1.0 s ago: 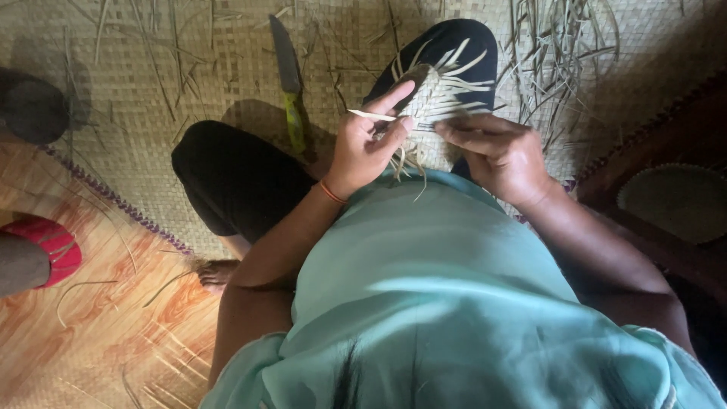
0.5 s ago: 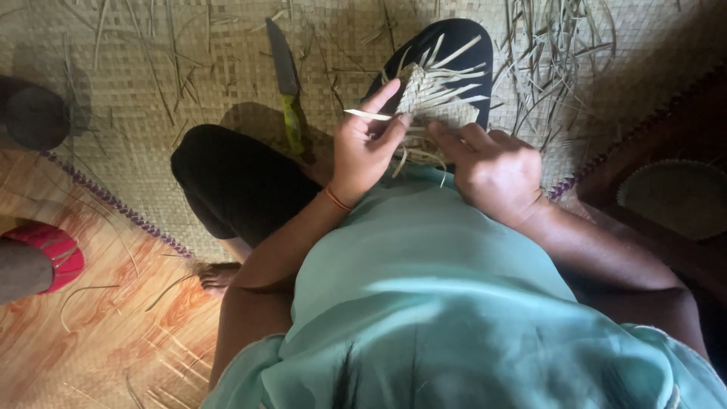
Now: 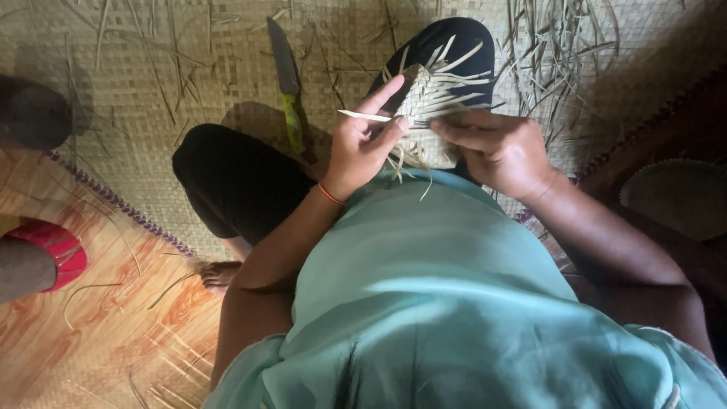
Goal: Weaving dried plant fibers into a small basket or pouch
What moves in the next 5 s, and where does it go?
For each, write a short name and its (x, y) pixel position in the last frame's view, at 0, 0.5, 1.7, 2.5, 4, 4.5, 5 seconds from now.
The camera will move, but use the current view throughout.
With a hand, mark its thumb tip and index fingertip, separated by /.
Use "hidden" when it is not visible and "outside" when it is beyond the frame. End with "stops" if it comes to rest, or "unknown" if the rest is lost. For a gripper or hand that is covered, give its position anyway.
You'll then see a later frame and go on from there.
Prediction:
thin metal weaving needle: (423, 124) (430, 130) (423, 132) (431, 141) (430, 129) (422, 128) (416, 131)
left hand: (405, 125)/(399, 78) (410, 133)/(399, 77) (409, 132)/(394, 69) (413, 144)/(402, 72) (427, 134)/(426, 129) (400, 126)/(398, 128) (404, 129)/(397, 130)
right hand: (457, 130)/(438, 131) (474, 137)/(450, 132) (466, 136)/(438, 132) (465, 141)/(446, 142) (453, 129)/(436, 127) (453, 132)/(437, 129) (445, 135)/(430, 132)

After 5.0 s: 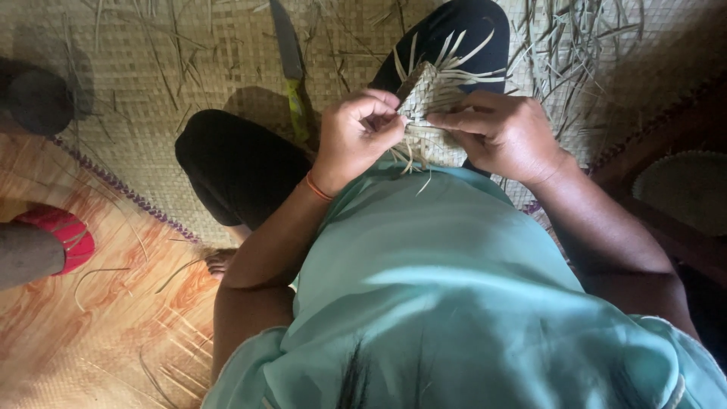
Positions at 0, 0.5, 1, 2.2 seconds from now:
thin metal weaving needle: (419, 122) (420, 122) (433, 123) (461, 120)
left hand: (407, 119)/(400, 120) (406, 120)/(401, 120) (416, 126)/(409, 127) (413, 125)/(406, 88)
right hand: (449, 125)/(434, 123) (450, 123)/(434, 123) (461, 130)/(451, 129) (472, 120)/(470, 116)

